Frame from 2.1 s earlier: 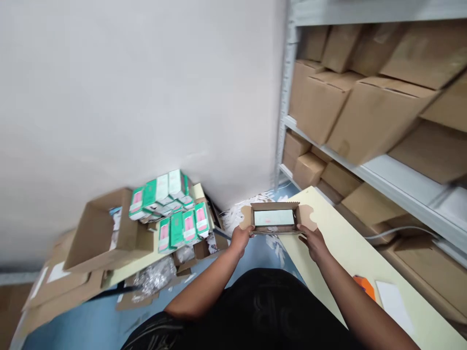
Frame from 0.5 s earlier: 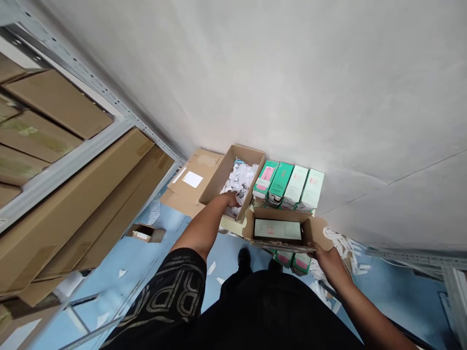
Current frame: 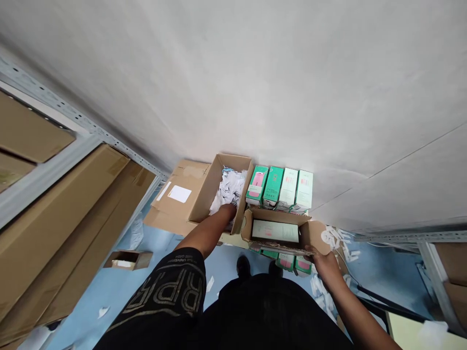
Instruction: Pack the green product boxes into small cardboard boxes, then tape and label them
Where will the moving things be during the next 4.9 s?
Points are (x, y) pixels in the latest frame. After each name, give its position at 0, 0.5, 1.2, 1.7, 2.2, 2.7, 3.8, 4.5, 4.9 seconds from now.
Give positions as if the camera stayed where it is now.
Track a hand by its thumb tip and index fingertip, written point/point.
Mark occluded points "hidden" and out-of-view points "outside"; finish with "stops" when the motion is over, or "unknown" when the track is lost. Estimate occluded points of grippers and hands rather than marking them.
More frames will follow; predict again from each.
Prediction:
small cardboard box: (279, 233) (281, 234) (281, 236) (279, 238) (276, 236) (273, 234) (382, 320) outside outside
pale green product box: (275, 231) (278, 233) (278, 234) (277, 236) (274, 235) (271, 233) (378, 314) outside outside
small white packet: hidden hidden (280, 238) (279, 236) (276, 235) (273, 234) (377, 323) outside outside
long white sachet: hidden hidden hidden hidden hidden (239, 195) (358, 300) outside outside

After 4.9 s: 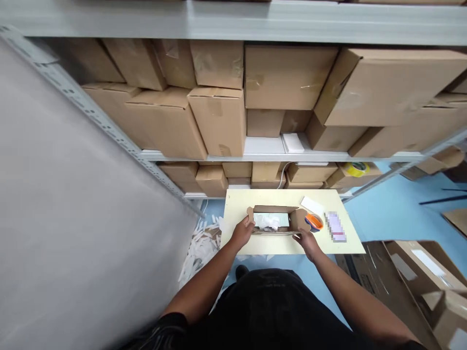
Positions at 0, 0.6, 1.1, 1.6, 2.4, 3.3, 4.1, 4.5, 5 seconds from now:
small white packet: (273, 224) (277, 222) (283, 221) hidden hidden hidden hidden hidden hidden
long white sachet: (262, 222) (266, 221) (274, 220) hidden hidden hidden hidden hidden hidden
orange and blue tape dispenser: (314, 222) (314, 222) (314, 222) (314, 222) (306, 216) (288, 212) (277, 216) stops
left hand: (254, 221)/(253, 215) (260, 219)/(256, 214) (270, 229)/(267, 218) (265, 214)/(266, 203) (270, 217)/(271, 219) (268, 221)/(274, 220) (268, 213)/(268, 216) (246, 216)/(249, 216) (255, 219)/(256, 218)
right hand: (296, 227)/(295, 226) (303, 223)/(297, 223) (295, 231)/(292, 221) (292, 223)/(296, 215) (304, 221)/(306, 215) (292, 211)/(288, 207) (282, 224)/(278, 211) stops

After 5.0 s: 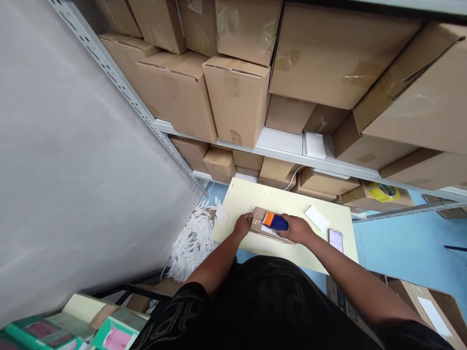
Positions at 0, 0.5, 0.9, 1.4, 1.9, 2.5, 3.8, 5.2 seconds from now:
small cardboard box: (269, 227) (274, 227) (277, 225) (282, 224) (282, 224) (280, 224) (275, 221) (282, 219)
orange and blue tape dispenser: (276, 222) (276, 221) (307, 230) (315, 236) (318, 247) (307, 238) (310, 234) (314, 253)
left hand: (250, 216)/(252, 215) (265, 235)/(267, 214) (266, 234)/(266, 213) (267, 233)/(268, 213) (267, 233)/(267, 213) (266, 233)/(267, 213) (257, 222)/(256, 218) (311, 238)/(306, 238)
right hand: (278, 232)/(278, 218) (278, 232)/(278, 217) (309, 241)/(307, 230) (317, 247)/(315, 234) (308, 237)/(310, 244) (304, 242)/(311, 240) (290, 223)/(289, 230) (315, 254)/(315, 262)

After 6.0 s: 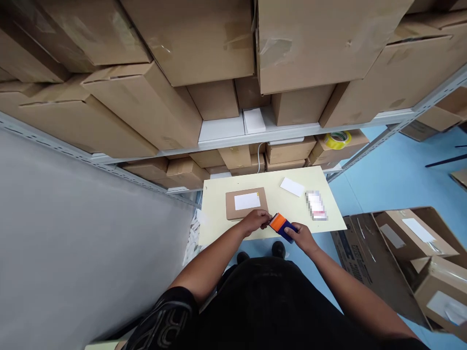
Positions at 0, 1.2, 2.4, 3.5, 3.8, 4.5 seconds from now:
orange and blue tape dispenser: (283, 227) (286, 235) hidden (272, 236) (271, 233) (270, 227)
left hand: (273, 217)/(270, 222) (272, 201)/(271, 198) (236, 229)/(240, 207) (265, 218)/(256, 199) (258, 221)/(255, 205) (261, 210)/(254, 194)

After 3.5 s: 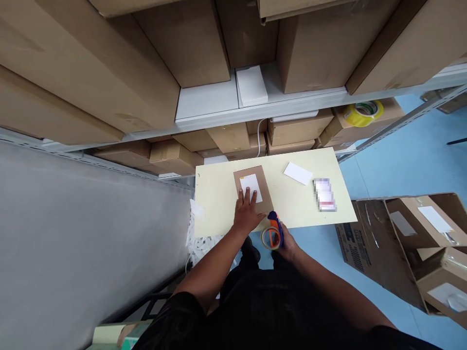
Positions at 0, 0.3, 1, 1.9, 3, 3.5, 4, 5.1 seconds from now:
small cardboard box: (252, 192) (248, 194) (245, 191) (242, 190) stops
orange and blue tape dispenser: (274, 231) (273, 229) (271, 223) (268, 188) (274, 195) (278, 230) (253, 227) (292, 201)
left hand: (266, 214)/(255, 191) (258, 217)/(255, 198) (262, 205)/(253, 185) (252, 216)/(252, 193) (250, 207)/(248, 184) unknown

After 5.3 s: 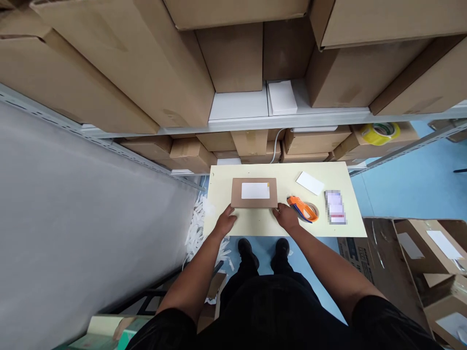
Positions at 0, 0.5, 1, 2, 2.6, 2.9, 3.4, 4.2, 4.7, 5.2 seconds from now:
small cardboard box: (254, 193) (256, 199) (257, 202) (254, 197) stops
left hand: (237, 216)/(234, 201) (240, 221)/(237, 210) (240, 216)/(236, 201) (288, 199)/(294, 197) (313, 187)/(317, 188) (312, 186)/(314, 187) (310, 188)/(311, 186) (305, 178)/(298, 175) (313, 179)/(308, 174) (321, 186)/(316, 183)
right hand: (274, 210)/(276, 210) (276, 211)/(279, 215) (279, 205)/(283, 212) (314, 229)/(308, 233) (339, 217)/(334, 220) (336, 215)/(331, 218) (332, 214)/(327, 218) (332, 216)/(327, 219) (334, 217)/(329, 221) (335, 219)/(329, 222)

